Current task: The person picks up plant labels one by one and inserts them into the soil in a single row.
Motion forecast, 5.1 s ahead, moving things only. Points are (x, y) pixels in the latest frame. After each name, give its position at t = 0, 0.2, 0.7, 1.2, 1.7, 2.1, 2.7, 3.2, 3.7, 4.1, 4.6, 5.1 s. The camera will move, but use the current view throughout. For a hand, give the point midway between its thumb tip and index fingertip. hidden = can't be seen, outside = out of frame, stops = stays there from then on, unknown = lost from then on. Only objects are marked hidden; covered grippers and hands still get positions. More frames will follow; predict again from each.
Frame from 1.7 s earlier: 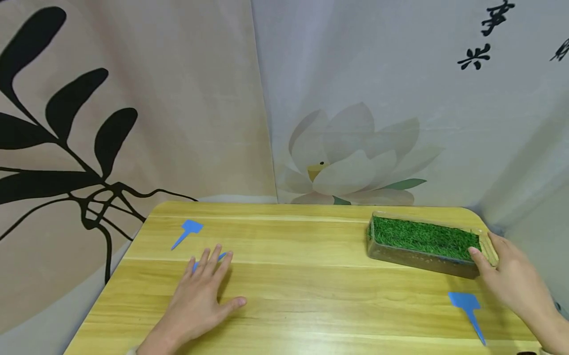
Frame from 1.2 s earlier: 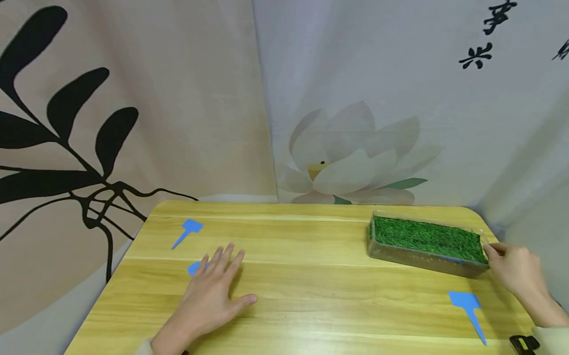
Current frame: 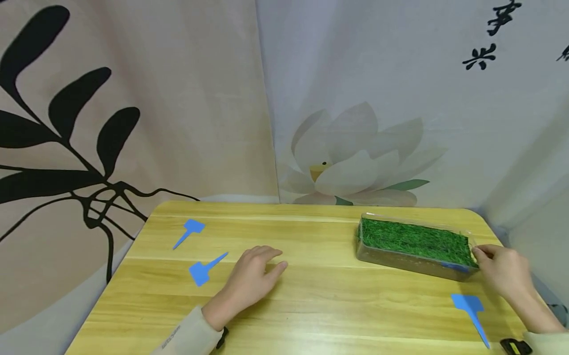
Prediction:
clear planter tray with green grass: (415, 246) (412, 246) (406, 246) (396, 246) (391, 247) (386, 248) (379, 252) (375, 256) (368, 259) (363, 262) (357, 267) (352, 271)
left hand: (282, 259) (293, 257) (326, 242) (337, 239) (336, 238) (331, 238) (323, 244) (316, 250) (305, 253) (300, 259) (291, 262) (285, 266)
right hand: (473, 248) (468, 248) (462, 248) (448, 247) (444, 247) (440, 249) (431, 253) (426, 255) (419, 258) (414, 261) (409, 268) (404, 272)

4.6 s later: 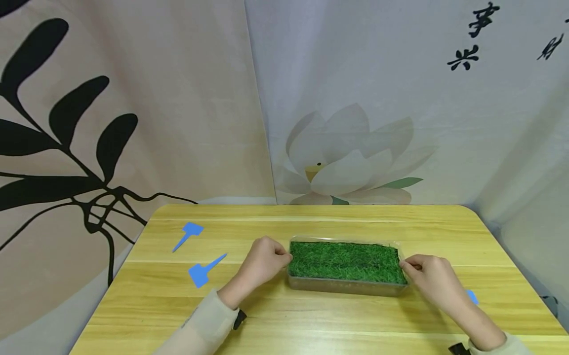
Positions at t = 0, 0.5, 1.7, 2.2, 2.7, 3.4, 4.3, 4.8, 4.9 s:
clear planter tray with green grass: (345, 265) (340, 269) (327, 281) (323, 287) stops
left hand: (281, 262) (275, 265) (258, 282) (258, 290) stops
right hand: (397, 266) (391, 270) (379, 282) (376, 288) (376, 290) (376, 292) (419, 277) (439, 284) (443, 287)

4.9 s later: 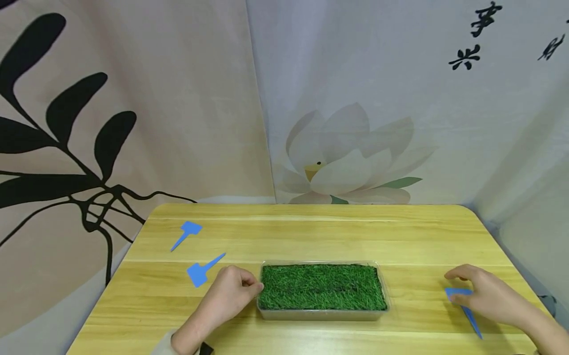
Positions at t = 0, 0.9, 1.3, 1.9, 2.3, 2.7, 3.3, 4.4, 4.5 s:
blue T-shaped plant label: (463, 303) (465, 300) (466, 298) (474, 301) (476, 303) (471, 296) (451, 266) (440, 249) (436, 250)
right hand: (442, 286) (451, 296) (455, 297) (466, 293) (472, 296) (471, 292) (463, 269) (453, 253) (450, 254)

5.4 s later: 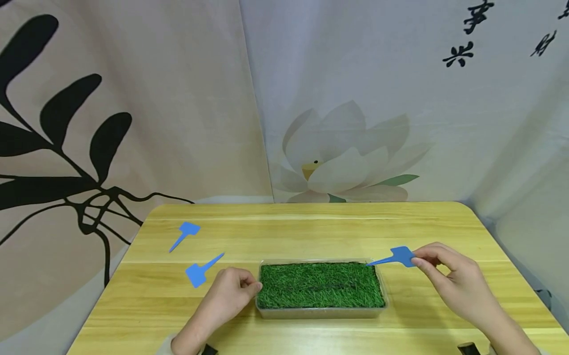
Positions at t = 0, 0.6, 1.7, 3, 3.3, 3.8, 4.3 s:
blue T-shaped plant label: (398, 257) (379, 267) (367, 276) (361, 278) (359, 279) stops
right hand: (409, 261) (390, 269) (373, 277) (362, 276) (361, 278) stops

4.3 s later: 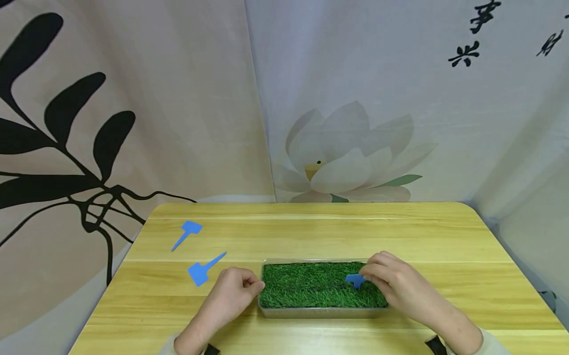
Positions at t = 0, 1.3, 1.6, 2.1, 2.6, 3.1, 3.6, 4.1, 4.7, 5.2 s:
left hand: (260, 289) (261, 289) (261, 289) (261, 289) (261, 289) (258, 288) (224, 262) (207, 272) (205, 274) (203, 268)
right hand: (360, 279) (380, 284) stops

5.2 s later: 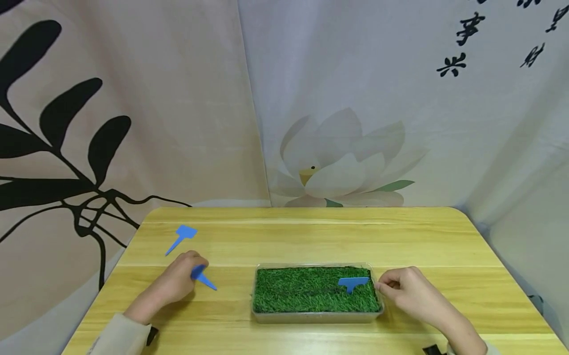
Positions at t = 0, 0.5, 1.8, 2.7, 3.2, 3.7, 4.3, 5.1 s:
blue T-shaped plant label: (200, 275) (200, 273) (195, 261) (220, 243) (239, 248) (261, 258) (281, 267) (291, 273)
left hand: (197, 273) (196, 270) (187, 252) (207, 243) (227, 249) (249, 259) (267, 268) (281, 273)

